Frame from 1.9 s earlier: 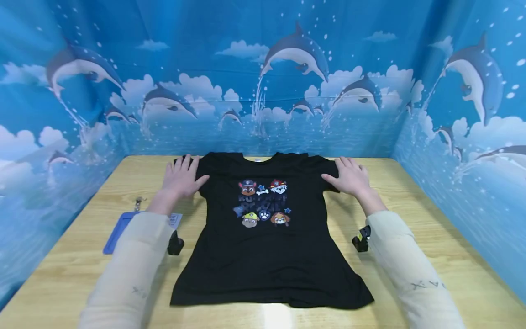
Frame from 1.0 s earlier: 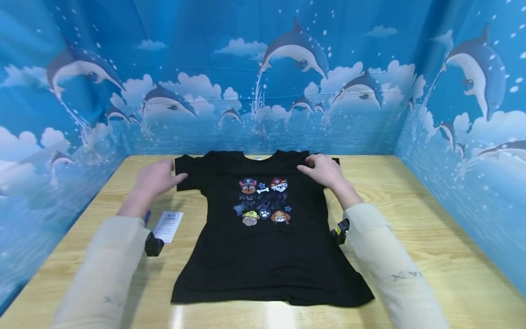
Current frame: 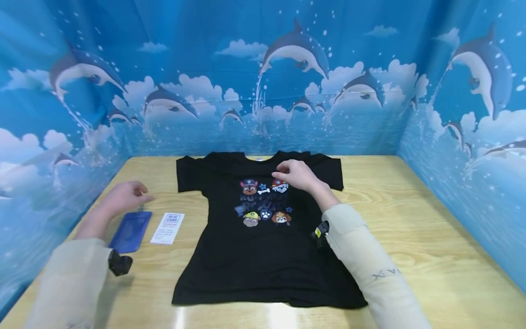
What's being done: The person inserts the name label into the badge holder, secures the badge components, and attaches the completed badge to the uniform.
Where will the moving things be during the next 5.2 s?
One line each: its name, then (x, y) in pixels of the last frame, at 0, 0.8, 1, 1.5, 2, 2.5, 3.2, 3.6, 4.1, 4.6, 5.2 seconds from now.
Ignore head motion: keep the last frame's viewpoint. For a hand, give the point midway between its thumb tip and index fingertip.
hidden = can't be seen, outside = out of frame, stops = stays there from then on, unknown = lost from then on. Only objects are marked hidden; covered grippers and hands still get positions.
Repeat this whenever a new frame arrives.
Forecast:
blue badge holder with metal clip: (131, 232) (131, 232) (131, 232) (130, 230) (129, 231) (127, 233) (122, 230) (125, 224) (151, 206) (177, 196) (197, 191)
left hand: (150, 195) (128, 215) (129, 216) (131, 219) (132, 220) (131, 222) (124, 213) (126, 203) (147, 185) (171, 176) (192, 173)
right hand: (274, 172) (261, 175) (255, 178) (243, 185) (232, 187) (224, 192) (212, 195) (205, 196) (197, 193) (199, 185) (208, 177)

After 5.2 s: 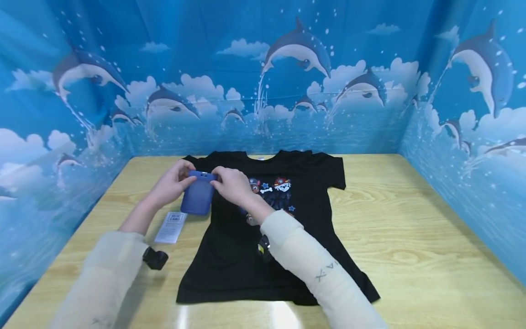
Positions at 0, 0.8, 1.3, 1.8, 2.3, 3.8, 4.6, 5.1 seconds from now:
blue badge holder with metal clip: (198, 194) (216, 185) (225, 184) (233, 181) (247, 182) (264, 180) stops
left hand: (194, 173) (210, 169) (218, 167) (229, 166) (243, 168) (266, 161) (267, 160) (271, 164)
right hand: (210, 177) (225, 170) (232, 168) (241, 168) (253, 169) (272, 168) (272, 165) (275, 161)

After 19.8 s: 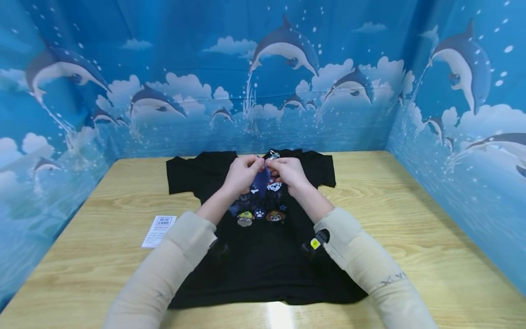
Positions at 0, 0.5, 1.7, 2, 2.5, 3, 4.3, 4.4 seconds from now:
blue badge holder with metal clip: (261, 182) (262, 180) (258, 180) (256, 180) (254, 185) (252, 188) (251, 200) (250, 198)
left hand: (263, 163) (260, 167) (260, 167) (260, 168) (253, 164) (252, 165) (258, 172) (256, 171)
right hand: (265, 163) (267, 161) (264, 166) (264, 166) (265, 168) (263, 170) (259, 175) (259, 175)

